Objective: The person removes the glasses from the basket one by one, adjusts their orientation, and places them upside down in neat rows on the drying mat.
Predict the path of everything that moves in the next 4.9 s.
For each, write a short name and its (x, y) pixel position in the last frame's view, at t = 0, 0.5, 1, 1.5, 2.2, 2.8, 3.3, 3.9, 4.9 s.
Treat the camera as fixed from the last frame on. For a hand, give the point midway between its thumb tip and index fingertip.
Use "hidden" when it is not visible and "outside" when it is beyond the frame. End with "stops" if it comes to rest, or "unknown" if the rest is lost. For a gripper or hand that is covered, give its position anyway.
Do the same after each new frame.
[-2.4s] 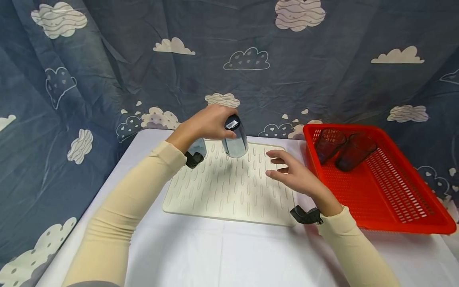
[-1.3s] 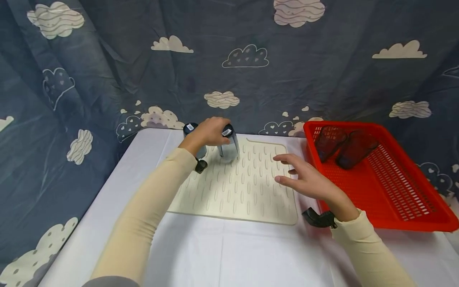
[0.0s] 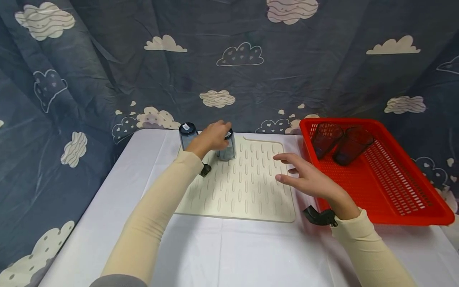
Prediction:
left hand: (237, 133) (237, 132) (237, 131) (236, 130) (220, 132) (236, 142) (254, 154) (271, 159) (300, 169)
right hand: (280, 169) (282, 170) (285, 170) (291, 169) (314, 164) (340, 157) (357, 144) (364, 135) (360, 132)

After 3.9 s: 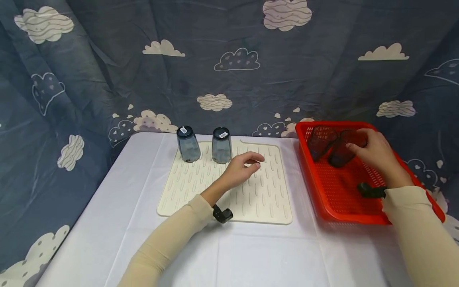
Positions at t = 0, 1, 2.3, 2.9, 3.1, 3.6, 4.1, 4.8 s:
smoky blue drinking glass: (346, 148) (346, 147) (354, 150) (372, 141) (365, 140) (337, 146) (298, 162) (246, 176)
left hand: (268, 161) (297, 171) (300, 178) (295, 165) (294, 164) (284, 168) (260, 176) (230, 178)
right hand: (357, 137) (353, 134) (363, 144) (387, 134) (381, 133) (348, 143) (307, 160) (256, 173)

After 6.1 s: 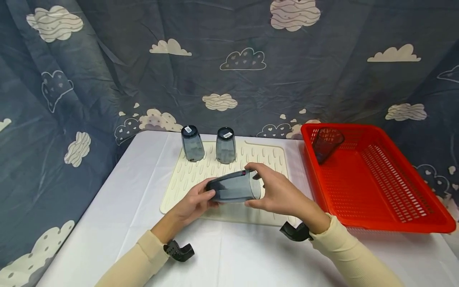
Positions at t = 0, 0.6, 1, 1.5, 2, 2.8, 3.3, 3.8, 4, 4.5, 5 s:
smoky blue drinking glass: (234, 187) (236, 183) (235, 183) (242, 180) (247, 173) (254, 150) (256, 137) (256, 142) (258, 143) (259, 147) (259, 149)
left hand: (227, 185) (228, 177) (230, 176) (240, 171) (248, 162) (264, 137) (266, 125) (266, 130) (269, 132) (270, 135) (270, 139)
right hand: (251, 185) (254, 185) (254, 187) (258, 185) (258, 181) (277, 164) (291, 167) (291, 169) (293, 168) stops

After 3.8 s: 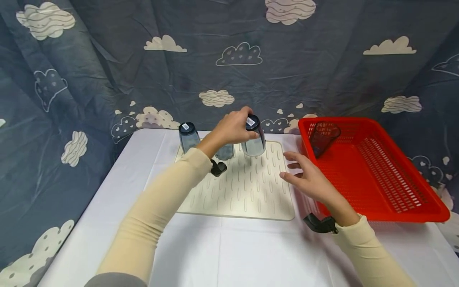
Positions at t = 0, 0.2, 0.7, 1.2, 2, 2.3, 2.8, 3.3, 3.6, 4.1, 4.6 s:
left hand: (263, 125) (267, 128) (267, 131) (268, 134) (269, 134) (269, 133) (269, 132) (270, 132) (267, 131) (259, 145) (241, 166)
right hand: (288, 164) (291, 162) (294, 161) (293, 163) (293, 166) (293, 165) (295, 166) (297, 166) (299, 162) (306, 158) (315, 157)

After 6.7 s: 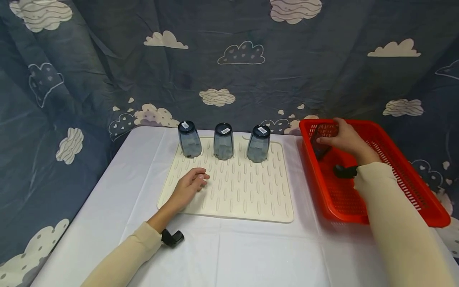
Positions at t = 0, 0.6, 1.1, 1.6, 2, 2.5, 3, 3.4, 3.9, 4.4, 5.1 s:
smoky blue drinking glass: (323, 140) (325, 140) (336, 138) (344, 131) (323, 133) (299, 140) (284, 146) (277, 153) (256, 164) (240, 175) (238, 174)
left hand: (212, 172) (213, 173) (212, 175) (215, 175) (211, 174) (211, 174) (212, 172) (219, 173) (227, 172) (233, 174) (229, 171)
right hand: (331, 130) (330, 134) (344, 129) (354, 122) (333, 126) (308, 130) (296, 137) (288, 145) (271, 157) (255, 170) (257, 169)

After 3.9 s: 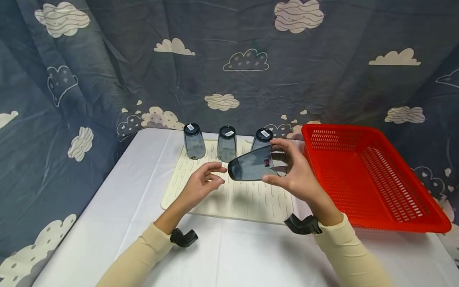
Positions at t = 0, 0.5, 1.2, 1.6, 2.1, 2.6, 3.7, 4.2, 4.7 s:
smoky blue drinking glass: (258, 164) (242, 175) (240, 174) (239, 167) (239, 161) (232, 158) (193, 162) stops
left hand: (230, 173) (236, 175) (232, 172) (229, 161) (230, 151) (227, 149) (200, 151) (200, 154) (203, 156)
right hand: (273, 159) (257, 171) (259, 170) (259, 167) (256, 166) (248, 165) (256, 168) (264, 169) (267, 169)

